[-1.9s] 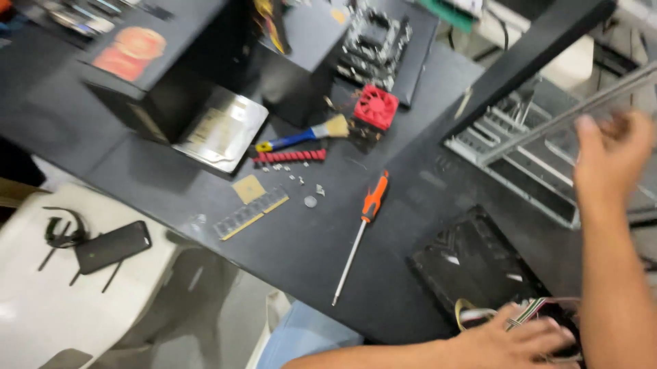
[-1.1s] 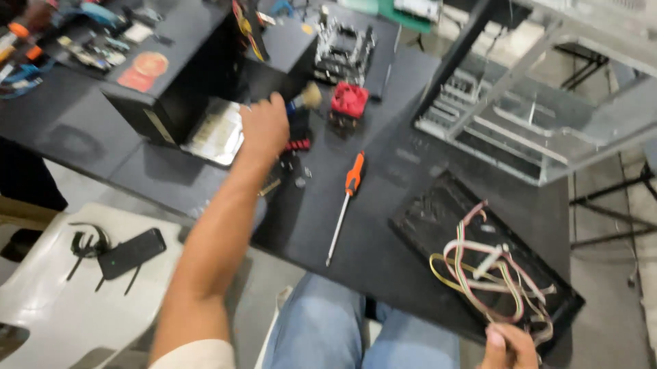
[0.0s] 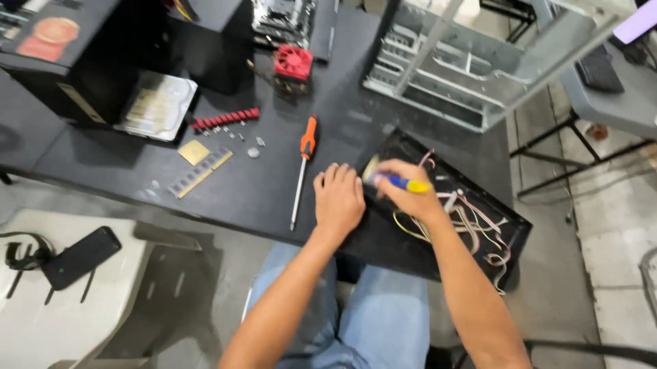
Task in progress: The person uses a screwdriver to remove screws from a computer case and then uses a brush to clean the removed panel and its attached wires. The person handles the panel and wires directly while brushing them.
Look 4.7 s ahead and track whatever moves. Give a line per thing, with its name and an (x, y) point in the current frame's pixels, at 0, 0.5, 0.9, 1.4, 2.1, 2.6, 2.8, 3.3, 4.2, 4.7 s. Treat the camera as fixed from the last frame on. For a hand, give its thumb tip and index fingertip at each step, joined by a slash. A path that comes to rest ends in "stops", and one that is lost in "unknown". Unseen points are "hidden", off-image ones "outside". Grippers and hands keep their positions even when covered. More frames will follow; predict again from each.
blue and yellow paintbrush: (395, 179) (418, 145) (403, 165) (403, 174) (476, 227) (504, 228) (510, 206) (454, 172) (446, 173) (475, 177)
black computer front panel with wires: (447, 208) (442, 208) (436, 201) (439, 205) (436, 212) (429, 215) (425, 211) (422, 210) (423, 209) (416, 213)
left hand: (359, 179)/(354, 172) (356, 179)/(356, 174) (354, 180)/(353, 180) (354, 180)/(352, 181) (385, 211)/(378, 199) (398, 252)/(395, 248) (399, 251)/(394, 246) (402, 248)/(395, 245) (402, 246)/(392, 246) (425, 213)/(419, 193)
right hand: (386, 176)/(383, 170) (396, 152)/(393, 144) (381, 167)/(384, 175) (387, 175)/(389, 177) (461, 216)/(465, 204) (491, 222)/(497, 217) (497, 202)/(500, 197) (448, 169)/(447, 170) (441, 172)/(439, 165) (465, 171)/(464, 172)

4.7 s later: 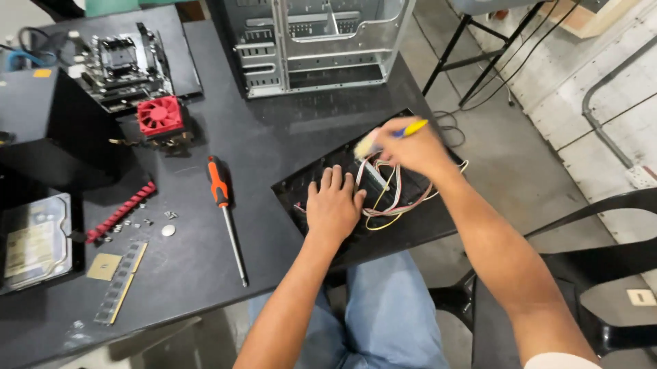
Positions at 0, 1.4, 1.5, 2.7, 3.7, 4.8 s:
blue and yellow paintbrush: (392, 136) (367, 123) (347, 146) (413, 110) (403, 134) (437, 161)
black computer front panel with wires: (364, 189) (372, 204) (375, 195) (373, 192) (343, 187) (350, 194)
left hand: (365, 193)/(352, 176) (372, 190)/(365, 177) (371, 183)/(365, 177) (372, 189)/(363, 181) (370, 185)/(341, 153) (373, 198)/(354, 164)
right hand: (378, 137)/(378, 137) (345, 120)/(367, 132) (331, 139)/(348, 145) (394, 103)/(395, 116) (395, 140)/(397, 140) (422, 164)/(444, 175)

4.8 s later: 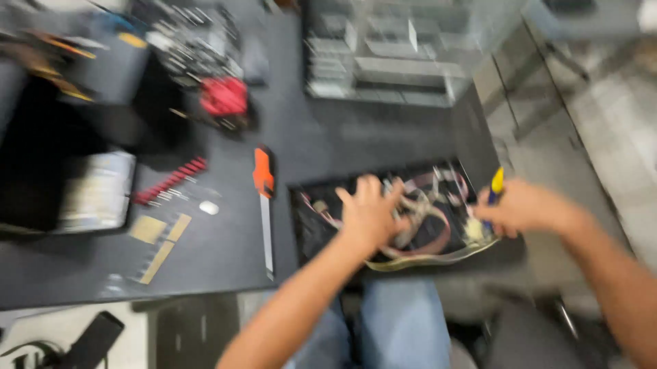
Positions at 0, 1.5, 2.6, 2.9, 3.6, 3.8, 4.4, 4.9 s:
blue and yellow paintbrush: (490, 203) (554, 288) (487, 264) (493, 273) (525, 248) (509, 258) (639, 328) outside
black computer front panel with wires: (388, 215) (375, 210) (425, 219) (433, 227) (424, 221) (421, 222) (393, 214) (401, 213)
left hand: (411, 225)/(399, 187) (385, 197)/(369, 166) (390, 218)/(382, 205) (394, 226)/(391, 220) (368, 218)/(390, 211) (367, 216)/(384, 208) (365, 210)/(344, 196) (369, 210)/(371, 196)
right hand: (473, 203)/(494, 219) (543, 280)/(536, 270) (477, 256)/(471, 245) (479, 259)/(474, 252) (501, 233)/(493, 235) (489, 242)/(475, 241) (623, 303)/(603, 294) outside

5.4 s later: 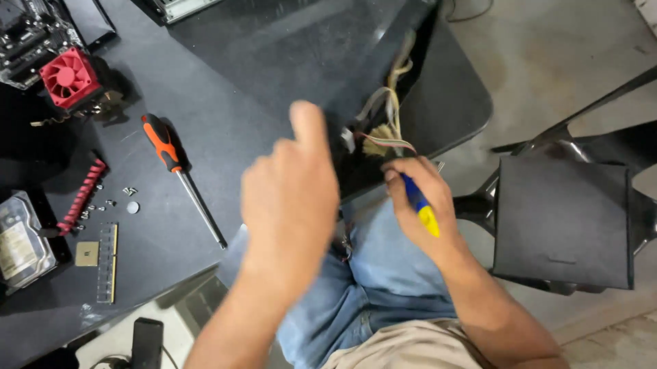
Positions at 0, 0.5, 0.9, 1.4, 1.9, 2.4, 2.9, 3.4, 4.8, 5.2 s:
blue and yellow paintbrush: (407, 181) (413, 162) (397, 173) (396, 165) (359, 259) (359, 242) (322, 227) (326, 244) (389, 237) (389, 236)
black computer front panel with wires: (344, 128) (345, 137) (346, 140) (345, 131) (347, 134) (336, 118) (336, 117) (327, 115) (342, 108) (355, 101)
left hand: (296, 155)/(293, 120) (299, 145)/(303, 124) (301, 136)/(306, 117) (301, 132)/(303, 107) (302, 126)/(298, 114) (294, 110)/(293, 89) (293, 97)/(300, 92) (275, 91)/(289, 96) (258, 88)/(209, 111) (291, 86)/(232, 95)
right hand: (392, 177)/(381, 173) (383, 156)/(374, 166) (382, 158)/(371, 155) (370, 174)/(367, 180) (331, 246)/(328, 251) (323, 244)/(318, 227) (293, 253)/(291, 240) (313, 254)/(326, 249) (374, 238)/(375, 241) (374, 241)/(374, 240)

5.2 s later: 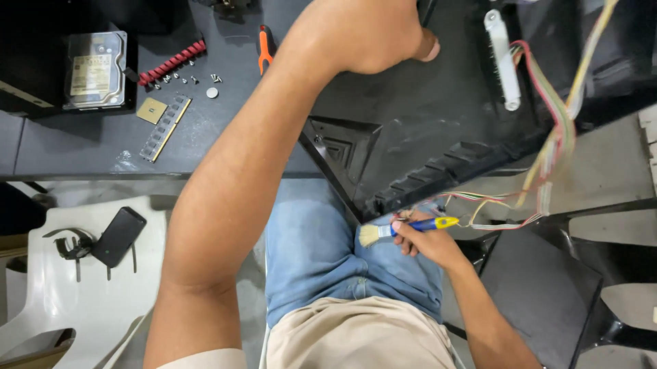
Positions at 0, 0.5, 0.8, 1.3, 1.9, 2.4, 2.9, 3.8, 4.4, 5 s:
blue and yellow paintbrush: (409, 227) (407, 209) (339, 205) (413, 162) (391, 142) (425, 143) (400, 108) outside (527, 174) (531, 177)
black computer front panel with wires: (477, 82) (419, 81) (405, 89) (386, 99) (398, 121) (391, 125) (412, 136) (521, 135) (445, 100) (356, 148)
left hand: (436, 49)/(386, 35) (388, 56)/(398, 54) unknown
right hand: (396, 224)/(393, 226) (394, 209)/(395, 187) (328, 193)/(331, 186) (405, 157)/(404, 131) (379, 132)/(369, 123) (410, 147)/(407, 131) (384, 114)/(390, 113) outside (512, 181)/(476, 173) (565, 149)/(495, 179)

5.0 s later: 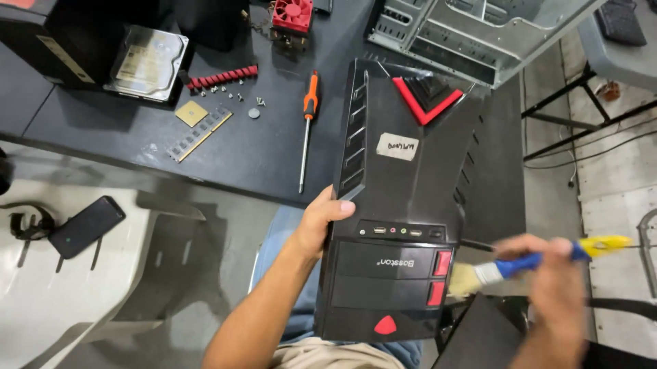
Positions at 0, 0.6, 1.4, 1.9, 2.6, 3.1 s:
blue and yellow paintbrush: (534, 261) (508, 185) (430, 180) (441, 119) (453, 137) (456, 134)
black computer front panel with wires: (398, 200) (393, 229) (396, 222) (399, 220) stops
left hand: (353, 208)/(375, 199) (352, 229)/(373, 204) (369, 193)/(375, 189) (372, 191)/(371, 174) (375, 190)/(372, 173) (373, 190)/(361, 178)
right hand: (569, 244)/(498, 255) (508, 178)/(475, 207) (412, 179)/(409, 182) (431, 125)/(421, 121) (442, 147)/(425, 146) (424, 148)/(415, 135)

